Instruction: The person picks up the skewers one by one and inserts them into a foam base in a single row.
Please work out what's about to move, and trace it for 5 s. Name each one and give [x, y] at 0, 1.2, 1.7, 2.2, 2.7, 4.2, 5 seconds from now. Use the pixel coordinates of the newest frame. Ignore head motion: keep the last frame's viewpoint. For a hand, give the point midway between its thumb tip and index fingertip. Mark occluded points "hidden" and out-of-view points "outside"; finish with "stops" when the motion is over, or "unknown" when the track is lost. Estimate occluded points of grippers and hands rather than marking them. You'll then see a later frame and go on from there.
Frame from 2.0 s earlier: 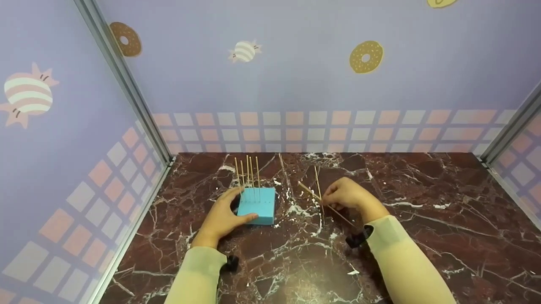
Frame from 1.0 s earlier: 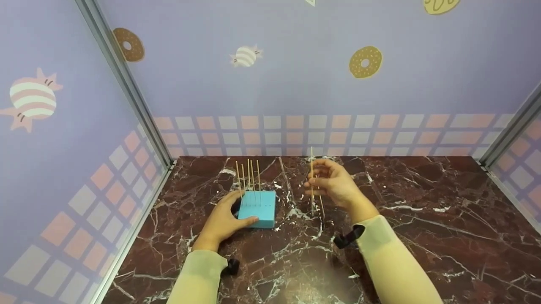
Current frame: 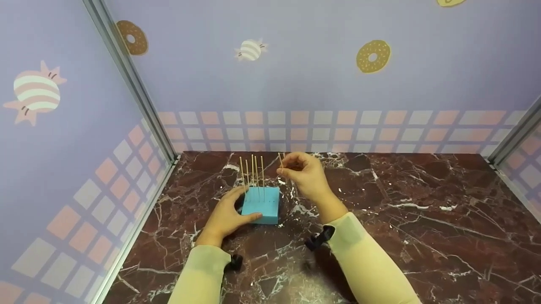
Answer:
thin wooden skewer: [283, 176] [270, 175] stops
right hand: [277, 165] [264, 171] [263, 173] [263, 177] [263, 180] [287, 155] [314, 171]

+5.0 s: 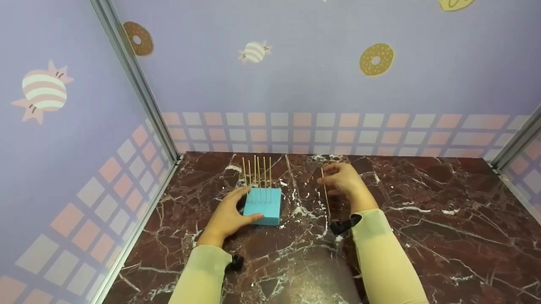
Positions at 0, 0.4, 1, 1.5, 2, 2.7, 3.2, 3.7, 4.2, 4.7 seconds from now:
thin wooden skewer: [326, 193] [326, 194] [328, 192] [329, 194] [328, 187] [322, 165] [319, 160] [308, 160] [296, 165] [286, 170]
right hand: [316, 173] [320, 181] [323, 185] [328, 188] [324, 186] [319, 165] [316, 159] [305, 156] [292, 158] [282, 164]

